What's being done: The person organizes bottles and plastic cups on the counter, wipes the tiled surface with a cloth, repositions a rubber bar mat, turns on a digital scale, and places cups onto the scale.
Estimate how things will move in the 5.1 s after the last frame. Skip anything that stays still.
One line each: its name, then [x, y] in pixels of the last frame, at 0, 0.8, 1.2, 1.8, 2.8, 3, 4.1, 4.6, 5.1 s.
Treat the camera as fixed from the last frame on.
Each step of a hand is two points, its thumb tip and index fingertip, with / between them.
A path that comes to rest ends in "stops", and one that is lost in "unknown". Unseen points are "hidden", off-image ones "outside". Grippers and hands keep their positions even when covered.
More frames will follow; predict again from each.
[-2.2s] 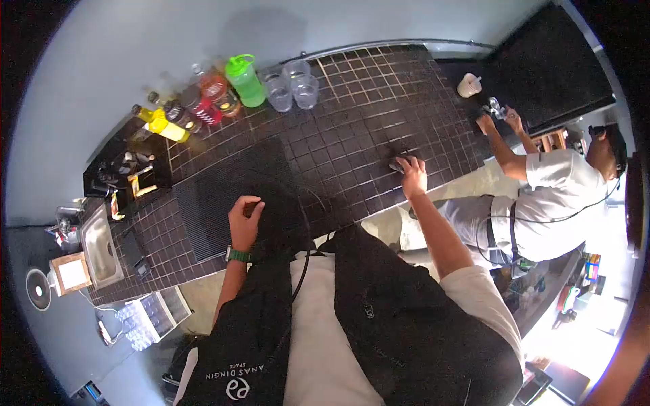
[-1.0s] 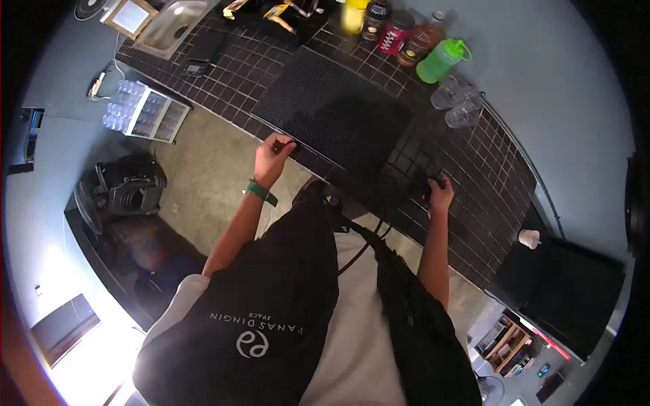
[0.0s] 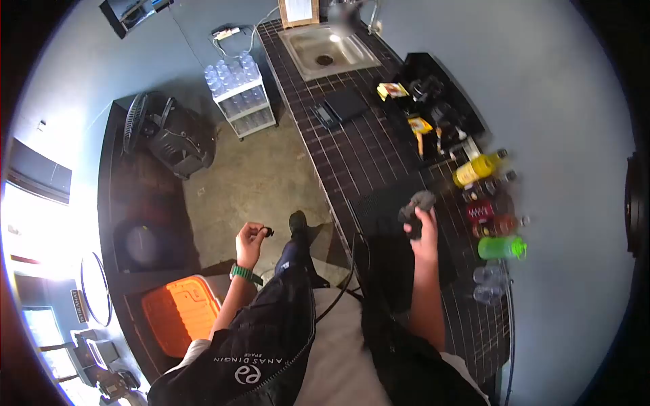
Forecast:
gray cleaning cloth: [416, 210] [352, 27] [356, 12] [344, 136] [359, 210] [357, 206] [304, 132] [286, 77] [361, 123]
small dark cap: [268, 231] [213, 121] [219, 105] [325, 68] [433, 317] hidden hidden hidden hidden
left hand: [265, 229]/[263, 229] [214, 131]/[213, 132] [221, 115]/[219, 115] [327, 88]/[333, 87] [367, 215]/[377, 207] [363, 212]/[371, 204] [297, 104]/[304, 97] [277, 49]/[283, 44] [328, 40]/[339, 44]
right hand: [419, 208]/[420, 198] [344, 12]/[347, 10] outside [355, 107]/[360, 98] [436, 320]/[438, 318] [434, 313]/[436, 309] [356, 96]/[355, 97] [328, 52]/[334, 52] [343, 88]/[357, 87]

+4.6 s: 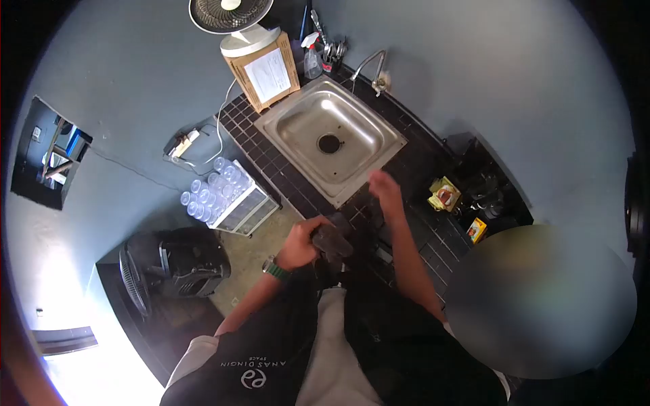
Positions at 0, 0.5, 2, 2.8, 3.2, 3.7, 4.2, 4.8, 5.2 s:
gray cleaning cloth: [333, 242] [432, 265] [443, 272] stops
black digital scale: [382, 239] [382, 239] [382, 239] [382, 239] [382, 239] [382, 239] [382, 239] [382, 239] [404, 239]
left hand: [327, 239]/[331, 228] [410, 223]/[417, 215] [461, 373]/[454, 376] [423, 355]/[423, 351] [429, 370]/[429, 367] [437, 315]/[441, 310] [391, 253]/[385, 230] [399, 268]/[401, 230] [387, 260]/[383, 230]
right hand: [370, 183]/[372, 172] [433, 274]/[444, 263] [338, 404]/[339, 404] outside outside [425, 367]/[427, 366] [439, 326]/[452, 322] [432, 329]/[449, 323] [446, 289]/[460, 280]

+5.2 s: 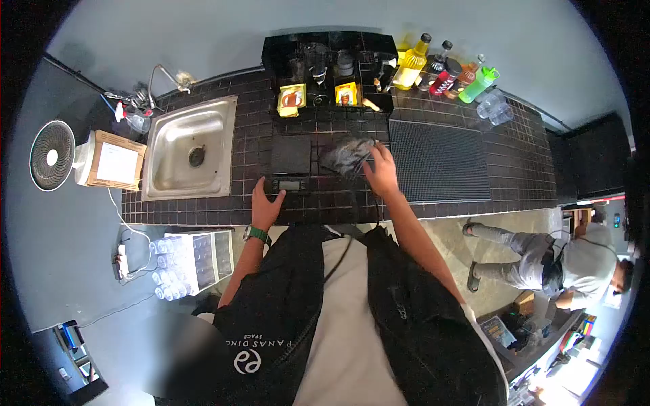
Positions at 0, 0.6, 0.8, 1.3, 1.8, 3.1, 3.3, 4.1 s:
gray cleaning cloth: [348, 156] [377, 183] [352, 158] [311, 166] [254, 144] [253, 111] [256, 90] [333, 181]
black digital scale: [290, 163] [294, 154] [269, 164] [187, 185] [157, 199] [161, 210] [156, 231] [151, 222]
left hand: [286, 193]/[262, 175] [309, 171]/[274, 146] [288, 185]/[247, 163] [207, 202]/[171, 186] [177, 217]/[147, 200] [178, 227]/[149, 209] [172, 245]/[144, 235] [166, 231]/[137, 221]
right hand: [364, 164]/[368, 145] [364, 205]/[367, 190] [348, 158]/[354, 141] [288, 179]/[292, 155] [230, 162]/[233, 144] [232, 117]/[240, 101] [234, 95]/[243, 81] [308, 187]/[309, 168]

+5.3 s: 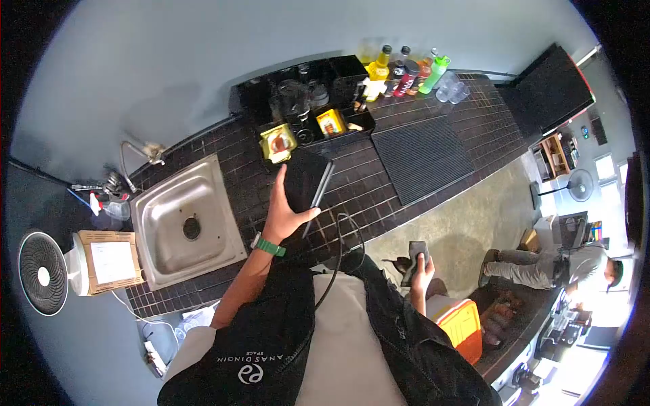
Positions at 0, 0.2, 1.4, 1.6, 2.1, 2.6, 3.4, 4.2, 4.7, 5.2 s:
gray cleaning cloth: [416, 258] [436, 234] [470, 164] [470, 164] [470, 164] [470, 164] [470, 164] [475, 150] [484, 156] [484, 156]
black digital scale: [307, 185] [370, 160] [340, 202] [340, 202] [340, 202] [340, 202] [340, 202] [344, 195] [362, 166] [362, 167]
black rubber bar mat: [422, 159] [422, 159] [424, 158] [422, 157] [423, 134] [418, 132] [414, 133] stops
left hand: [317, 210]/[283, 165] [380, 187]/[353, 141] [396, 164]/[377, 161] [392, 158]/[381, 158] [389, 124]/[381, 124] [381, 132]/[375, 130] [414, 153]/[403, 139] [365, 203]/[331, 201] [380, 178]/[349, 165] [371, 192]/[343, 190]
right hand: [422, 252]/[418, 252] [459, 221]/[450, 224] [457, 146]/[462, 141] [454, 144]/[457, 144] [453, 117]/[454, 119] [453, 118]/[452, 118] [448, 142]/[448, 127] [475, 146]/[479, 137] [441, 157]/[440, 149] [455, 164]/[453, 160]

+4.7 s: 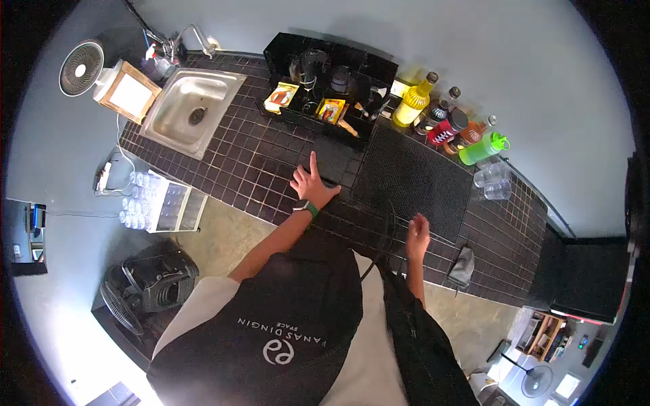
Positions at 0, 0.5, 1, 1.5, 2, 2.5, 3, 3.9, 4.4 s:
left hand: [337, 189]/[312, 152] [316, 192]/[294, 169] [331, 195]/[297, 169] [329, 210]/[305, 199] [329, 211]/[312, 201] [328, 212]/[316, 205] unknown
right hand: [411, 222]/[418, 215] [425, 244]/[427, 240] [446, 240]/[447, 236] [471, 247]/[472, 243] [464, 261]/[470, 255] [464, 261]/[471, 256] [464, 261]/[470, 255] [464, 261]/[471, 255] [469, 259]/[471, 257]

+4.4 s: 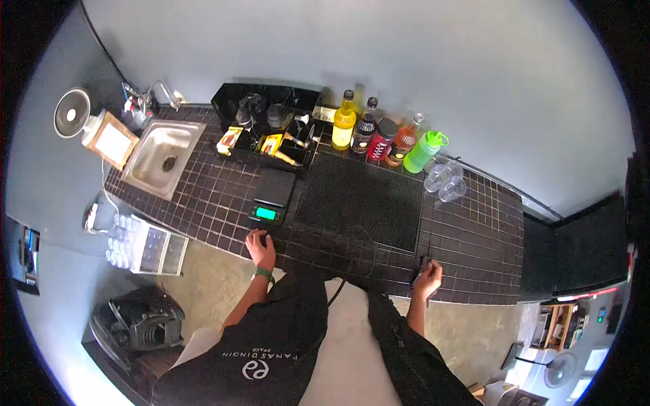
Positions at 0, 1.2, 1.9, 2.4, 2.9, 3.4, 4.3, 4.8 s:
clear plastic cup: [436, 180] [436, 180] [436, 180] [436, 180] [439, 183] [334, 212] [227, 177] [225, 186]
clear plastic cup: [452, 190] [452, 190] [452, 190] [455, 188] [453, 194] [362, 205] [246, 175] [235, 166]
left hand: [268, 236]/[263, 232] [212, 315]/[295, 236] [321, 186]/[332, 188] [333, 221]/[336, 220] [349, 220]/[350, 217] [345, 233]/[330, 189] [228, 186]/[220, 164] [227, 195]/[219, 172]
right hand: [430, 263]/[431, 261] [285, 338]/[265, 209] [433, 216]/[442, 208] [445, 190]/[451, 178] [453, 194]/[449, 188] [358, 222]/[352, 215] [250, 184]/[247, 178] [240, 174]/[236, 169]

